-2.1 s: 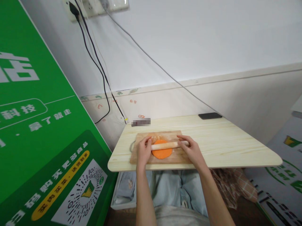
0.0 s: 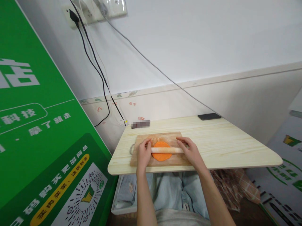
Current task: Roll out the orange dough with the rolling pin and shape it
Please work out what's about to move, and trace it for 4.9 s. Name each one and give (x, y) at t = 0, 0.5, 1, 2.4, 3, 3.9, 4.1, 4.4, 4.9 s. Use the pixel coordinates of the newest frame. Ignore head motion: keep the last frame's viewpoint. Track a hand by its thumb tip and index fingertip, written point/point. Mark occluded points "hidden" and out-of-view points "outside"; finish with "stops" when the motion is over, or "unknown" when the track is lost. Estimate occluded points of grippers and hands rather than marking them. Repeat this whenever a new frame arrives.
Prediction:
left hand: (149, 142)/(152, 139) (147, 150)/(152, 140) (148, 142)/(152, 140) stops
right hand: (178, 141)/(176, 139) (178, 141)/(176, 139) (178, 143)/(176, 139) (177, 143)/(176, 138) (178, 144)/(175, 140) (178, 144)/(176, 142) (178, 142)/(176, 141) (179, 145)/(177, 145) (177, 143)/(177, 145)

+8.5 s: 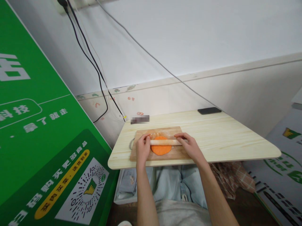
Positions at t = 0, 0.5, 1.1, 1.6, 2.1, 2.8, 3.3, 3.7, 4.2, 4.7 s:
wooden rolling pin: (166, 143) (166, 142) (166, 143) (166, 142) (166, 143) (165, 141) (165, 136) (167, 133) (170, 130) (169, 130)
orange dough: (161, 146) (161, 146) (161, 146) (161, 146) (161, 146) (161, 146) (161, 146) (162, 148) (149, 133) (162, 141)
left hand: (148, 137)/(151, 135) (148, 137)/(151, 135) (148, 137)/(151, 135) (151, 137)/(152, 134) (150, 136)/(152, 134) (148, 136)/(151, 135) (145, 134)/(140, 129) (159, 144)/(156, 135) (146, 134)/(145, 133) (151, 146)/(156, 138)
right hand: (178, 138)/(175, 137) (178, 137)/(175, 137) (178, 137)/(175, 137) (178, 136)/(176, 135) (176, 141)/(173, 136) (172, 142)/(173, 138) (173, 139)/(173, 137) (175, 136)/(176, 136) (177, 134)/(178, 135) (177, 134)/(178, 135)

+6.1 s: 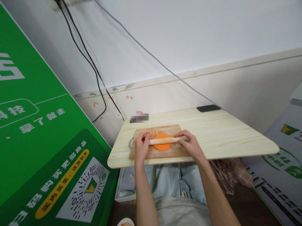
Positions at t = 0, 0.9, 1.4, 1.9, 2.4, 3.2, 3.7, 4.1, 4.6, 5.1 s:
right hand: (179, 140)/(175, 138) (177, 135)/(175, 135) (178, 138)/(175, 137) (177, 134)/(175, 135) (177, 135)/(175, 135) (177, 134)/(176, 136) (177, 135)/(175, 134) (177, 134)/(175, 135) (158, 131)/(157, 131) (159, 139)/(160, 133)

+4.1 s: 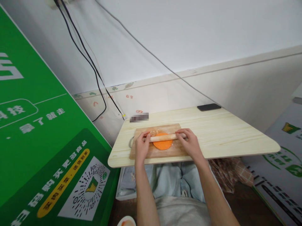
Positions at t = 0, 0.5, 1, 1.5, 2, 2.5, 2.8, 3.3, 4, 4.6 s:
left hand: (149, 134)/(150, 133) (149, 134)/(151, 132) (147, 138)/(150, 133) (146, 136)/(150, 133) (146, 139)/(150, 133) (145, 136)/(150, 133) (145, 138)/(150, 133) (145, 137)/(150, 133) (146, 136)/(149, 133) (146, 135)/(150, 133)
right hand: (177, 134)/(176, 134) (158, 131)/(157, 130) (159, 138)/(160, 133) (157, 131)/(159, 131) (159, 139)/(159, 133) (156, 131)/(157, 131) (157, 134)/(157, 134) (156, 135)/(157, 134) (155, 144)/(156, 136) (154, 145)/(154, 137)

